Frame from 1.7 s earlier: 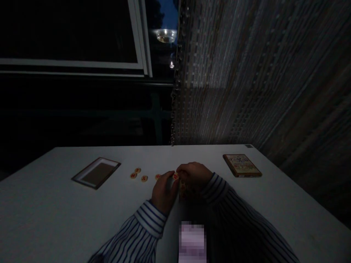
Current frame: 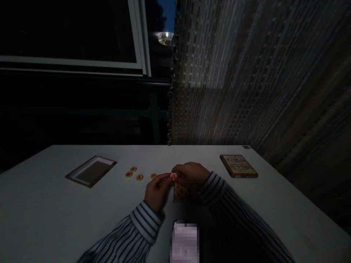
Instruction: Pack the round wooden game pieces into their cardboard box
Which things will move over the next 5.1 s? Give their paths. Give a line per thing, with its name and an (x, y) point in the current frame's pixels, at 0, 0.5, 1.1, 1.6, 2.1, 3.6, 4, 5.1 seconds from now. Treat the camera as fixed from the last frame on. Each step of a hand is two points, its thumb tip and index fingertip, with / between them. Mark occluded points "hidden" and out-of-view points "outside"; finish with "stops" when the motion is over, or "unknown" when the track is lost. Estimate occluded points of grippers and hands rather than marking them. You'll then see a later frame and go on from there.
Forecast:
round wooden game piece: (173, 176) (175, 177) (184, 175) (185, 176) stops
left hand: (173, 178)/(173, 175) (172, 178)/(173, 176) (173, 184)/(176, 180) stops
right hand: (174, 178)/(172, 173) (176, 178)/(175, 175) (185, 178)/(184, 173) (186, 179)/(185, 175) (185, 179)/(185, 178) (188, 180)/(184, 179) (188, 180)/(185, 179) (189, 177)/(185, 176)

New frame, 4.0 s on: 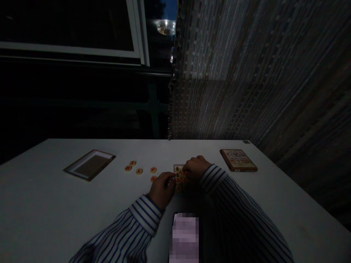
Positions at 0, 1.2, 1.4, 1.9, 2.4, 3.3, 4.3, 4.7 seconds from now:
left hand: (173, 180)/(176, 175) (173, 180)/(176, 176) (173, 180)/(176, 176) (174, 182)/(175, 176) (179, 193)/(178, 178) (176, 194)/(178, 179) (171, 181)/(169, 170) (154, 176)/(154, 170)
right hand: (188, 174)/(185, 173) (189, 171)/(185, 170) (190, 163)/(187, 159) (205, 170)/(201, 166) (202, 174)/(197, 171) (202, 175)/(195, 170) unknown

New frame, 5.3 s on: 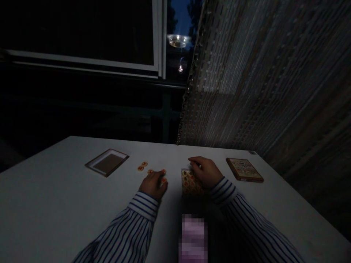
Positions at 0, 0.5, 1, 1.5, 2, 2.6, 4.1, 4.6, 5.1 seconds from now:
round wooden game piece: (164, 181) (164, 180) (168, 179) (173, 179) (178, 181) stops
left hand: (165, 181)/(165, 174) (165, 185)/(164, 175) (169, 181)/(168, 174) (173, 181)/(173, 174) (178, 184)/(178, 176) (181, 183)/(177, 178) (180, 182)/(179, 177) (178, 180)/(177, 176) (178, 180)/(175, 177)
right hand: (193, 163)/(188, 160) (188, 166)/(184, 162) (186, 168)/(182, 166) (185, 171)/(181, 171) (182, 177)/(179, 178) (183, 177)/(179, 176) (180, 179)/(180, 178) (182, 177)/(180, 178) (181, 179)/(178, 177)

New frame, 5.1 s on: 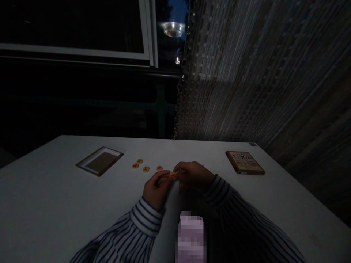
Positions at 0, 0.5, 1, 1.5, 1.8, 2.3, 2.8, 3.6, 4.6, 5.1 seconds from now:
round wooden game piece: (173, 175) (172, 176) (173, 175) (182, 166) (183, 168) (184, 171) stops
left hand: (174, 177)/(170, 173) (172, 176)/(171, 172) (171, 175)/(171, 172) (172, 175)/(170, 172) (172, 175)/(171, 173) (172, 175)/(171, 173) (172, 175)/(171, 173) (177, 183)/(180, 180) (179, 187)/(182, 181) (179, 187)/(183, 181)
right hand: (177, 176)/(174, 173) (174, 177)/(173, 172) (173, 178)/(171, 173) (183, 168)/(181, 162) (183, 170)/(184, 167) (185, 173)/(185, 170) stops

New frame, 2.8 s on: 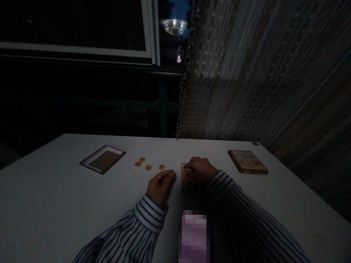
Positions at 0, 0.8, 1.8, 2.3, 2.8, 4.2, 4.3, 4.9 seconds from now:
left hand: (175, 173)/(174, 172) (179, 182)/(182, 178) (182, 185)/(185, 180) (182, 185)/(185, 180) (182, 186)/(185, 180) (164, 170)/(163, 162) (164, 168)/(163, 162) (166, 167)/(165, 160)
right hand: (187, 172)/(187, 170) (189, 171)/(187, 171) (189, 172)/(186, 170) (189, 172)/(187, 171) (189, 172)/(187, 171) (190, 165)/(188, 162) (190, 164)/(188, 163) (190, 166)/(188, 165)

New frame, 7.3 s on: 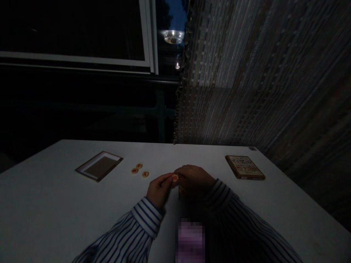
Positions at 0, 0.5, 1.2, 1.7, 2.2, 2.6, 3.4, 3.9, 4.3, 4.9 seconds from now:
round wooden game piece: (175, 178) (175, 177) (185, 168) (183, 171) (183, 172) (183, 172) (183, 172) (182, 172) hidden hidden
left hand: (174, 178)/(176, 175) (174, 177)/(174, 175) (174, 178)/(174, 176) (174, 179)/(175, 177) (174, 179)/(175, 177) (173, 180)/(176, 177) (174, 180)/(176, 178) (174, 180)/(176, 179) (175, 181)/(176, 178) (184, 201)/(182, 179)
right hand: (176, 180)/(174, 177) (175, 180)/(175, 177) (186, 171)/(184, 168) (184, 172)/(185, 171) (183, 173)/(185, 172) (184, 173)/(186, 173) (184, 173)/(185, 173) (185, 173)/(184, 173) (190, 171)/(190, 171) (208, 181)/(205, 177)

